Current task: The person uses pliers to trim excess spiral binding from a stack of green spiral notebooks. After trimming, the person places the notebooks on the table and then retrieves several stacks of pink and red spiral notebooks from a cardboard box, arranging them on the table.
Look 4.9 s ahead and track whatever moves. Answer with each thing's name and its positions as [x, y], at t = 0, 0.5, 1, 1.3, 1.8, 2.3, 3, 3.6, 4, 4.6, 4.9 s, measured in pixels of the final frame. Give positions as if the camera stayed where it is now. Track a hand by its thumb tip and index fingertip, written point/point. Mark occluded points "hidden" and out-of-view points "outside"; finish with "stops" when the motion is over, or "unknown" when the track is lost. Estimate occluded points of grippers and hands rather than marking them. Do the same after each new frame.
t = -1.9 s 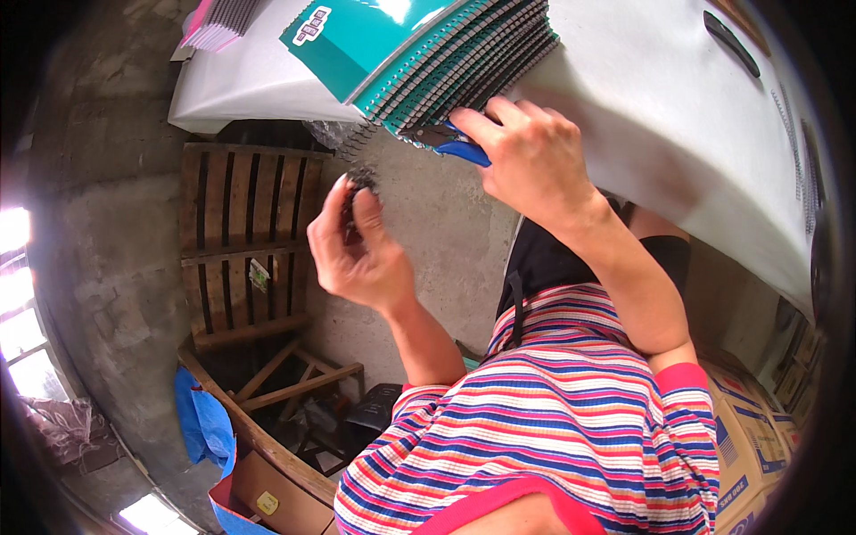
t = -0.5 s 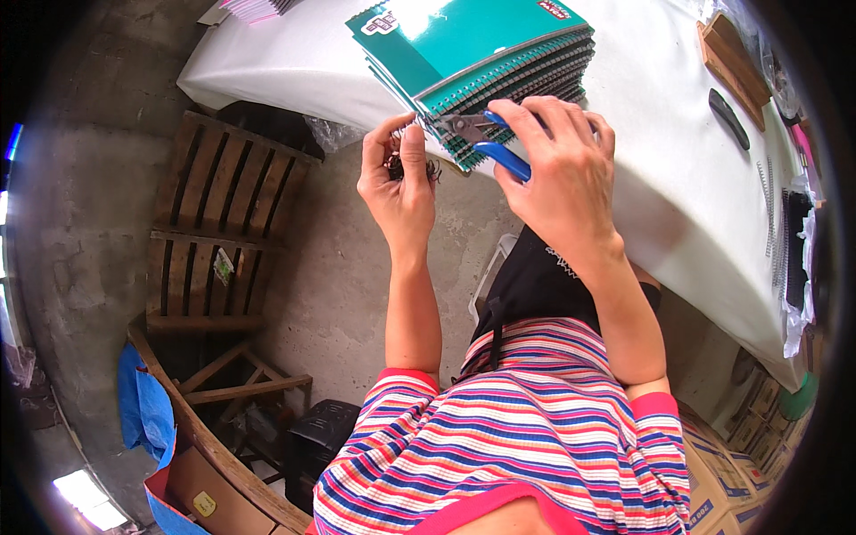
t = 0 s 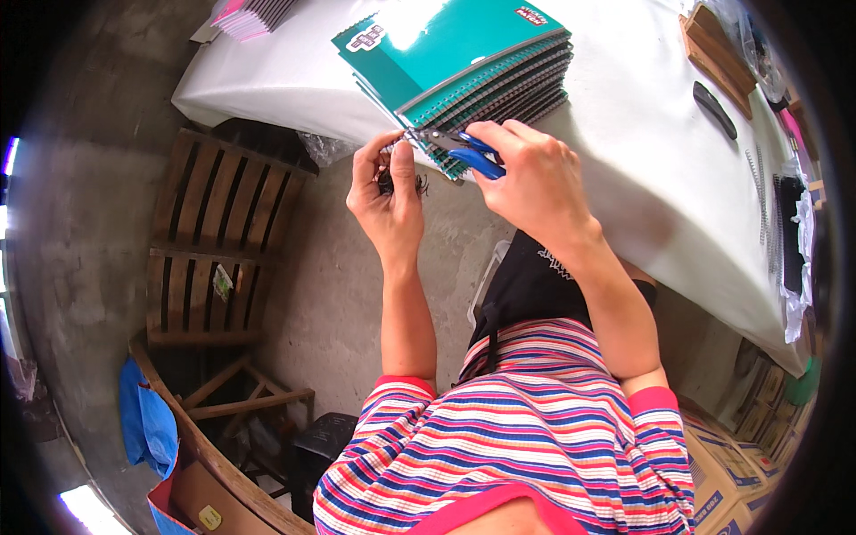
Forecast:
blue-handled pliers: [460, 146] [592, 186] [717, 252] [714, 255] [712, 261] [533, 215] [480, 200] [478, 193] [477, 195] [468, 199] [461, 222]
bunch of black wire clippings: [396, 174] [476, 221] hidden hidden hidden hidden hidden hidden hidden hidden hidden
left hand: [401, 146]/[398, 137] [455, 181]/[492, 180] unknown
right hand: [477, 169]/[476, 135] [590, 205]/[606, 166] [708, 256]/[731, 242] [704, 258]/[730, 245] [699, 260]/[720, 244] [533, 230]/[524, 198] [478, 217]/[476, 189] [481, 211]/[481, 176] [477, 208]/[478, 180] [468, 213]/[474, 185] [458, 220]/[458, 204]

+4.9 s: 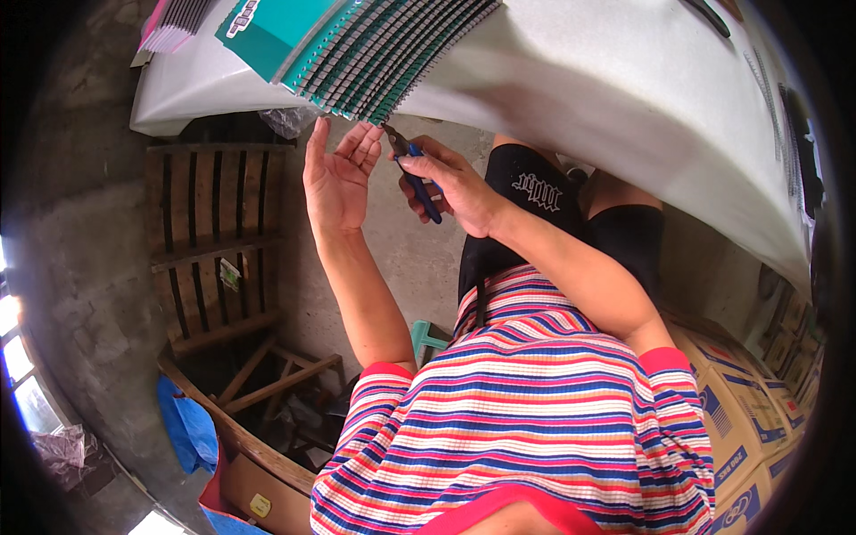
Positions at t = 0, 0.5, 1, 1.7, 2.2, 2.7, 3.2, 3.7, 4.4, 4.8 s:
blue-handled pliers: [412, 167] [412, 129] [418, 132] [403, 132] [399, 128] [406, 134] [391, 125] [386, 116] [391, 114] [378, 109]
left hand: [316, 126]/[339, 116] [320, 125]/[340, 116] [325, 126]/[336, 111] [336, 123]/[336, 109] [334, 121]/[337, 107] [333, 123]/[338, 108] [332, 121]/[338, 106] [314, 115]/[339, 103] [302, 112]/[343, 100] [303, 108]/[346, 96]
right hand: [406, 166]/[406, 148] [421, 147]/[412, 110] [422, 146]/[425, 108] [404, 146]/[408, 114] [405, 140]/[402, 111] [392, 151]/[393, 125] [389, 140]/[391, 102] [392, 135]/[391, 90] [397, 139]/[399, 89] [392, 121]/[381, 89]

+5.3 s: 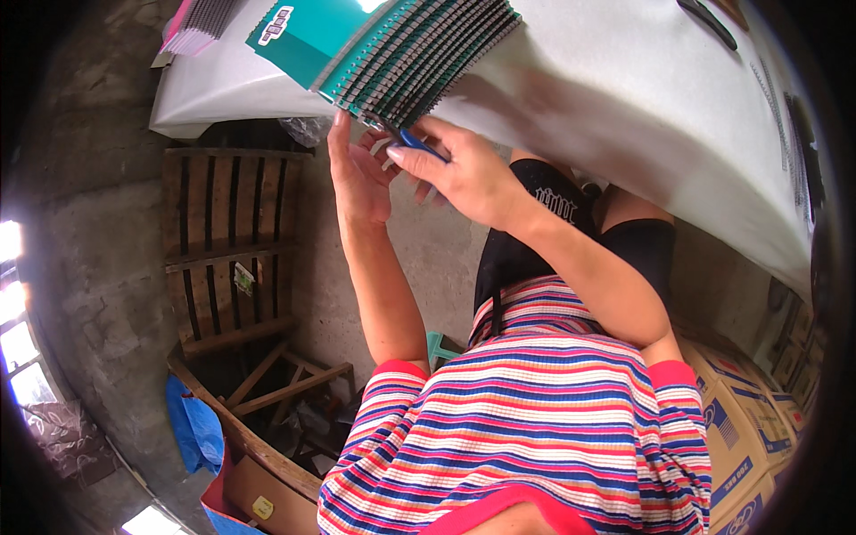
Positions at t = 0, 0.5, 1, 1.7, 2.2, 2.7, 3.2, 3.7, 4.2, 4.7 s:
blue-handled pliers: [412, 140] [402, 116] [409, 119] [406, 144] [670, 68] [692, 82] stops
stack of teal spiral notebooks: [381, 43] [381, 43] [381, 43] [381, 43] [369, 14] [376, 7] outside outside outside outside
left hand: [331, 116]/[367, 104] [330, 111]/[371, 101] [325, 112]/[372, 100] [299, 77]/[336, 69] [292, 61]/[363, 48] [318, 71]/[334, 79] [249, 41]/[281, 38] [221, 19]/[237, 35] outside/[241, 41] [215, 18]/[235, 17]
right hand: [395, 156]/[395, 147] [410, 132]/[405, 87] [411, 137]/[420, 95] [389, 138]/[392, 141] [658, 79]/[678, 62] [593, 50]/[561, 44] outside outside outside outside

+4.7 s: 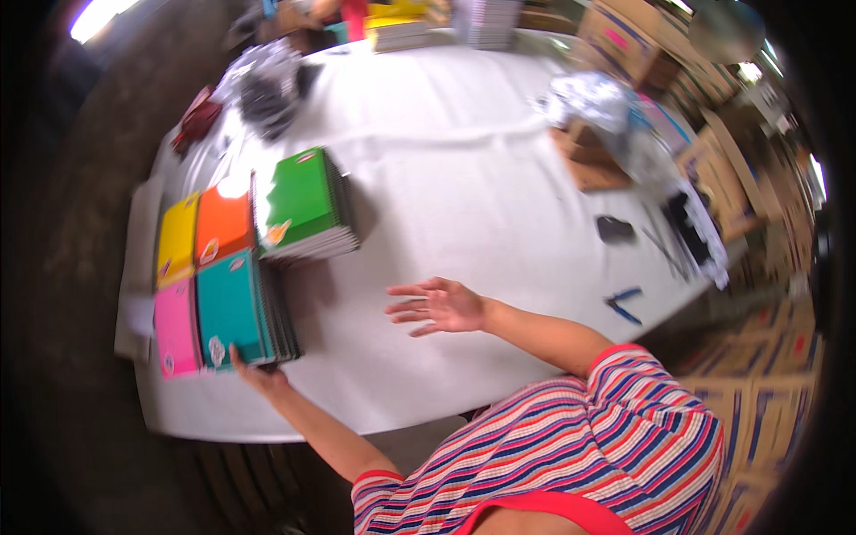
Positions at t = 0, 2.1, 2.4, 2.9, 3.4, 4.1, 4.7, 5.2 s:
stack of teal spiral notebooks: [241, 312] hidden hidden [264, 312] stops
stack of blue notebooks: hidden [758, 170] [758, 170] [739, 169] [729, 165] stops
left hand: [229, 348]/[237, 334] [757, 192]/[755, 183] [751, 207]/[753, 199] [752, 152]/[738, 134] [723, 135]/[716, 149] [718, 132]/[711, 149] [731, 140]/[712, 150] [734, 145]/[722, 152]
right hand: [421, 283]/[390, 295] [790, 229]/[787, 229] [783, 190]/[778, 188] [742, 193]/[731, 192] [743, 191]/[731, 188] [751, 181]/[736, 178] [750, 183]/[735, 178] [752, 171]/[733, 193]

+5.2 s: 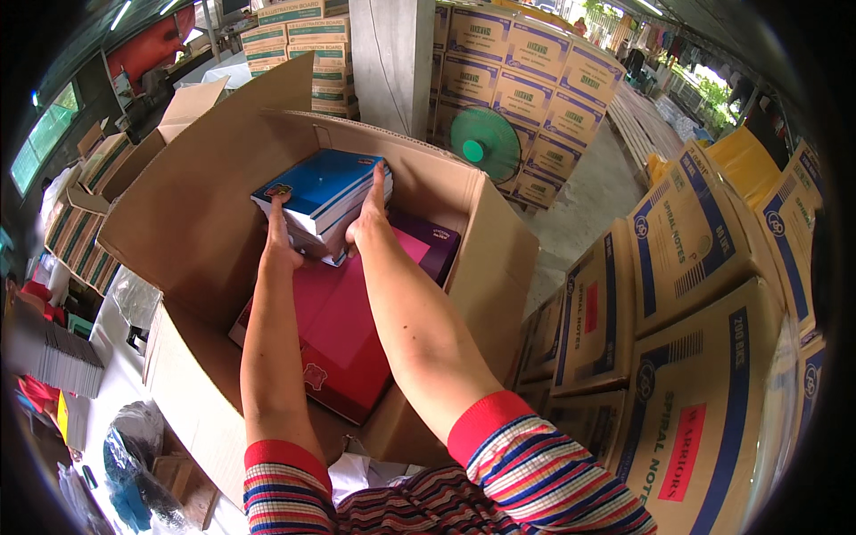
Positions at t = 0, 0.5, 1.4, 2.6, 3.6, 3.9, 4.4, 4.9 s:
stack of blue notebooks: [322, 198] [311, 198] hidden outside outside stops
stack of pink notebooks: [249, 318] [249, 318] [249, 318] [249, 318] [249, 318] [249, 318] [249, 318] [279, 281]
large open cardboard box: [328, 281] [328, 281] [328, 281] [328, 281] [328, 281] [326, 293] [347, 246] [329, 249]
left hand: [285, 191]/[301, 206] [283, 178]/[276, 195] unknown
right hand: [367, 164]/[382, 219] [327, 167]/[333, 189] unknown

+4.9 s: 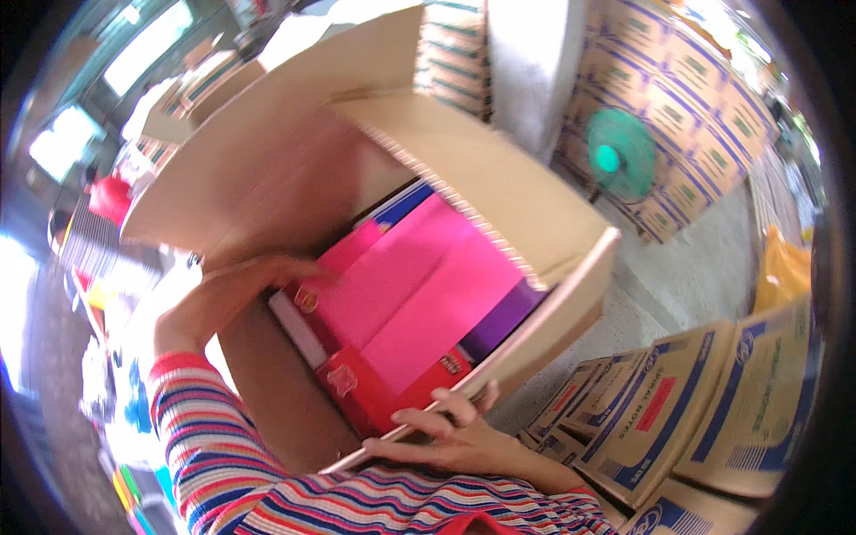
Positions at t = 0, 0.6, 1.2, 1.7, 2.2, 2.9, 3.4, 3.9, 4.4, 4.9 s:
stack of pink notebooks: [328, 281] [305, 301] [304, 300] [306, 298] [228, 254] [142, 455] outside outside [166, 510] outside
loose notebook cover sheet: hidden hidden hidden hidden [307, 324] [307, 324] [348, 277] [331, 291] [87, 482] outside
large open cardboard box: [388, 267] [361, 304] [359, 304] [358, 303] [347, 356] [325, 336] stops
left hand: [329, 288]/[325, 297] [338, 286]/[337, 293] [342, 283]/[344, 275] [340, 286]/[338, 283] [221, 207]/[227, 153] [127, 506]/[118, 488] outside outside [185, 532]/[181, 517] [200, 529]/[198, 520]
right hand: [397, 458]/[367, 452] [421, 471]/[397, 459] [412, 476]/[389, 461] [412, 470]/[387, 458] [427, 462]/[400, 442] [355, 254]/[355, 244] [384, 260]/[381, 254] [359, 261]/[351, 258] [92, 266]/[72, 245] [177, 522]/[171, 506]

